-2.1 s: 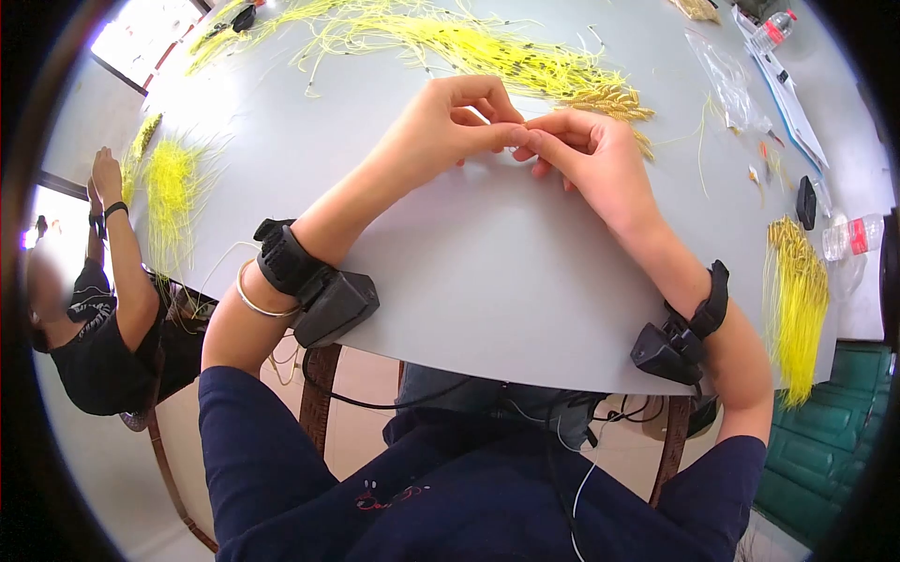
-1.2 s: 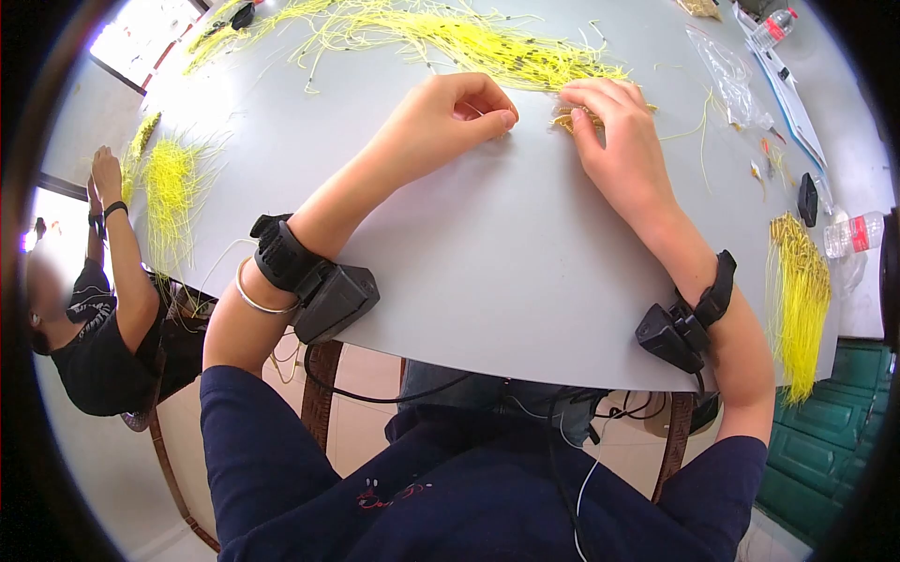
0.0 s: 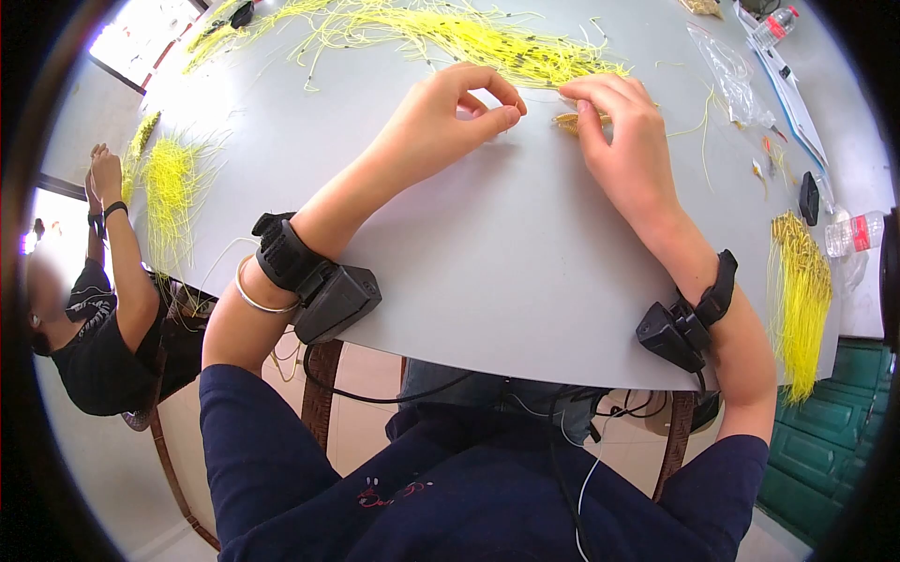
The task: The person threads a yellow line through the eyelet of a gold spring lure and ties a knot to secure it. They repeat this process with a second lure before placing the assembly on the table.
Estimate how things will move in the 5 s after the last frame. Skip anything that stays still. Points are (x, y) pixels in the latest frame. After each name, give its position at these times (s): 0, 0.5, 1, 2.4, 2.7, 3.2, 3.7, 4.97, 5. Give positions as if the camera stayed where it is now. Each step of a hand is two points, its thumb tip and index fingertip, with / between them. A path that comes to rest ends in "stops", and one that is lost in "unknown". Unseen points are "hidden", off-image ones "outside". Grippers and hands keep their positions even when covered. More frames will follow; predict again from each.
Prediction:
yellow line: (523, 115) (544, 109) (556, 111) (537, 105) (536, 114) stops
gold spring lure: hidden (564, 117) (547, 150) (523, 131) (522, 141) (527, 147) (532, 138) (539, 141) (539, 141)
left hand: (517, 114)/(515, 111) (530, 116)/(536, 107) (548, 142)/(549, 141) (531, 119)/(527, 101) (531, 126)/(522, 109) (538, 133)/(526, 130) (533, 119)/(524, 119) (536, 110)/(527, 109) (536, 111)/(528, 109)
right hand: (587, 103)/(574, 95) (601, 83)/(584, 57) (572, 91)/(553, 91) (550, 110)/(549, 112) (545, 111)/(545, 103) (538, 124)/(548, 128) (534, 121)/(538, 124) (544, 112)/(551, 130) (544, 112)/(551, 131)

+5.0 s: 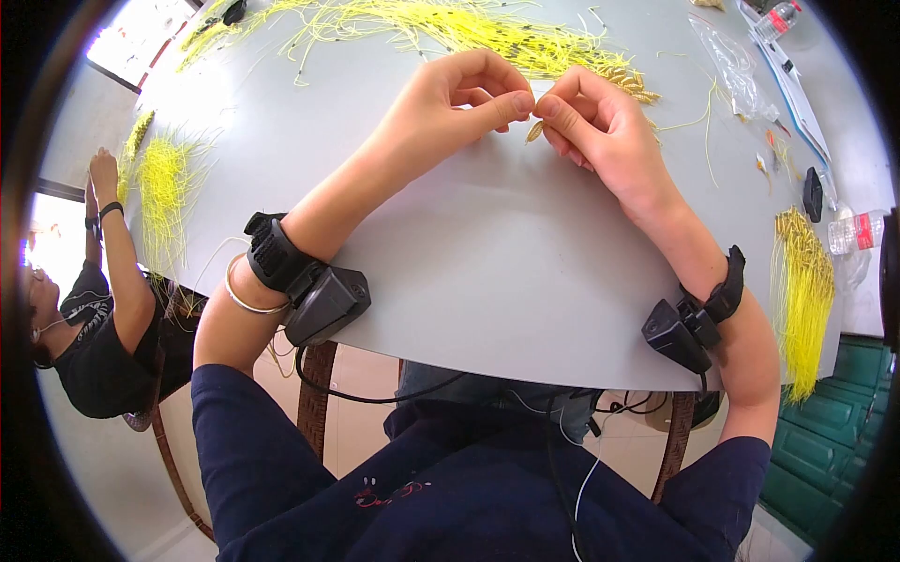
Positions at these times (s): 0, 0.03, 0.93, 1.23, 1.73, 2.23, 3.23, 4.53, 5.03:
yellow line: (534, 104) (534, 104) (543, 106) (525, 80) (518, 52) (534, 77) (543, 109) (531, 90) (526, 93)
gold spring lure: (534, 132) (534, 132) (542, 124) (539, 124) (531, 87) (544, 85) (533, 109) (536, 121) (537, 124)
left hand: (530, 100)/(521, 98) (530, 101)/(522, 98) (530, 118)/(527, 115) (508, 78)/(528, 84) (496, 34)/(511, 24) (524, 97)/(531, 81) (520, 104)/(531, 105) (525, 97)/(535, 106) (522, 92)/(535, 97)
right hand: (539, 101)/(547, 120) (539, 102)/(547, 121) (548, 92)/(546, 110) (549, 88)/(544, 101) (542, 101)/(544, 101) (562, 90)/(564, 90) (573, 83)/(554, 84) (536, 102)/(536, 97) (534, 80)/(526, 80)

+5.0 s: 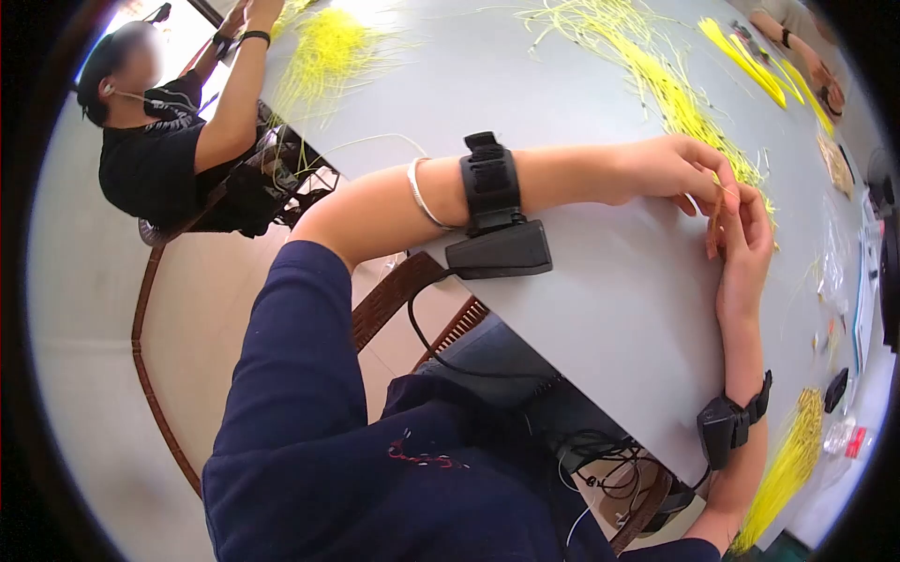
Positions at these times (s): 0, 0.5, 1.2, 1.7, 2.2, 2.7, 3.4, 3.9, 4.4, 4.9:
yellow line: (719, 197) (727, 203) (734, 196) (737, 199) (770, 226) (766, 232) (763, 226) (759, 238) (759, 241) (701, 205)
gold spring lure: (713, 222) (724, 228) hidden hidden hidden hidden hidden (686, 249) (687, 256) hidden
left hand: (721, 196)/(724, 204) (730, 205)/(732, 210) (733, 186)/(734, 184) (732, 184)/(734, 183) (729, 202)/(735, 180) (707, 264)/(720, 249) (726, 238)/(733, 224) (718, 247)/(722, 241) (717, 254)/(720, 247) (724, 204)/(716, 204)
right hand: (728, 192)/(718, 185) (735, 196)/(721, 188) (766, 214)/(751, 206) (775, 212)/(764, 203) (803, 232)/(797, 223) (801, 232)/(797, 224) (798, 231)/(792, 224) (795, 228)/(785, 219) (796, 231)/(792, 217) (769, 212)/(747, 189)

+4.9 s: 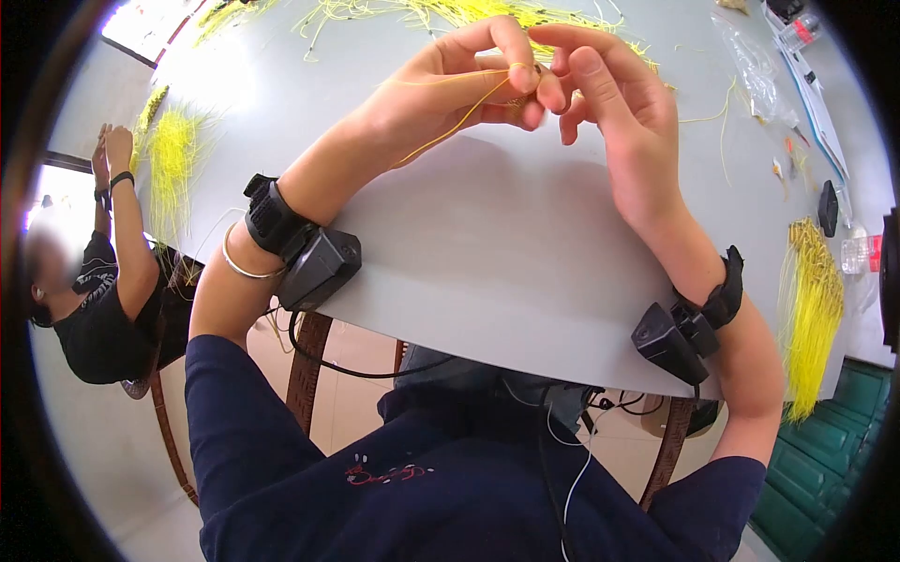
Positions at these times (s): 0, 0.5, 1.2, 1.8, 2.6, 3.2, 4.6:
yellow line: (485, 98) (481, 100) (504, 77) (586, 71) (580, 139) (605, 116) (544, 96)
gold spring lure: hidden hidden hidden hidden (496, 232) (511, 162) (544, 105)
left hand: (523, 77)/(503, 85) (525, 101)/(504, 108) (524, 86)/(507, 78) (531, 94)/(521, 79) (563, 190)/(569, 174) (557, 145)/(521, 167) (540, 115)/(543, 108)
right hand: (586, 46)/(543, 40) (547, 86)/(538, 86) (567, 66)/(550, 76) (638, 42)/(620, 44) (630, 33)/(619, 31) (703, 17)/(694, 22) (551, 120)/(557, 109)

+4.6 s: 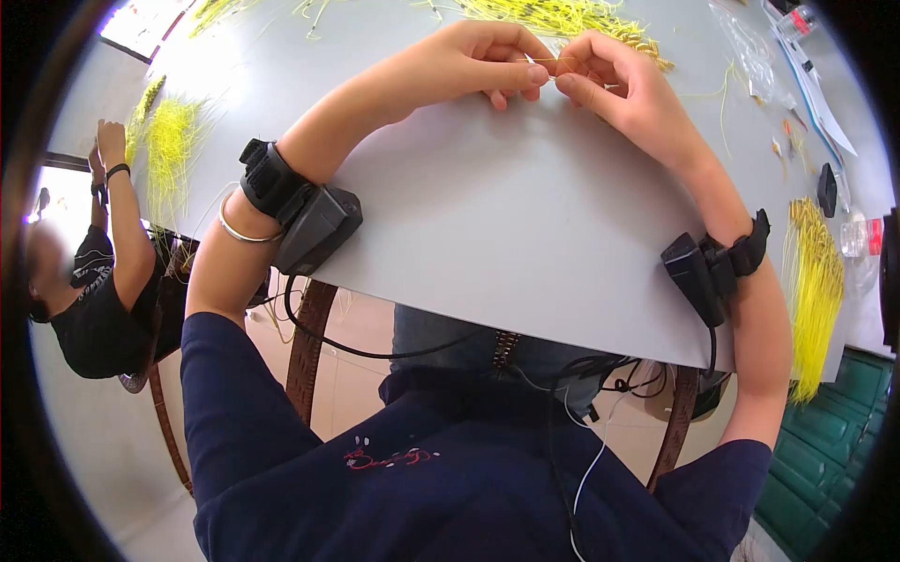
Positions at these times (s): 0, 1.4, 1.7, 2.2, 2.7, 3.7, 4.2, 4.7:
yellow line: (548, 62) (548, 58) (553, 66) (562, 70) stops
right hand: (556, 84)/(562, 76) (556, 80)/(558, 74) (561, 80)/(566, 73) (568, 75)/(570, 74) stops

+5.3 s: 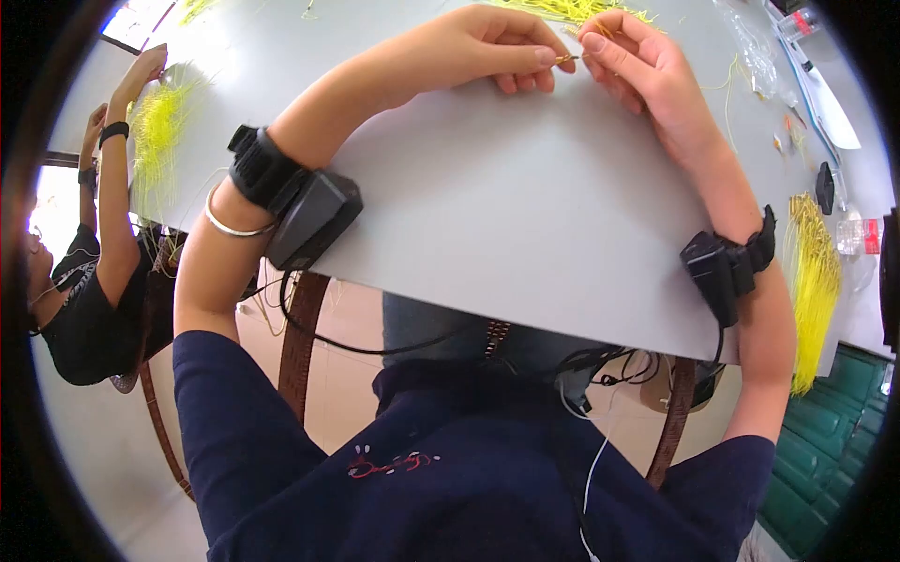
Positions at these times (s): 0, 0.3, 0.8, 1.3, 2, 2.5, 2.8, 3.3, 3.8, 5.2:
yellow line: (581, 53) (584, 52) (569, 43) (574, 52) (567, 41) (560, 43) (569, 45) (583, 51) (597, 56) (602, 57)
gold spring lure: (562, 59) (565, 58) (561, 57) (560, 57) (563, 50) hidden hidden hidden (587, 59) (586, 54)
left hand: (579, 62)/(585, 79) (558, 56)/(563, 71) (555, 55)/(563, 64) (554, 49)/(558, 65) (549, 45)/(554, 64) (532, 50)/(546, 60) (537, 67)/(554, 72) (540, 57)/(551, 64) (571, 57)/(580, 63) (568, 53)/(579, 60)
right hand: (590, 35)/(588, 45) (591, 39)/(581, 47) (577, 49)/(566, 50) (584, 47)/(583, 56) (584, 39)/(573, 38) (580, 32)/(571, 27) (578, 28)/(568, 24) (615, 31)/(589, 31) (623, 53)/(603, 53) (617, 59)/(596, 70)

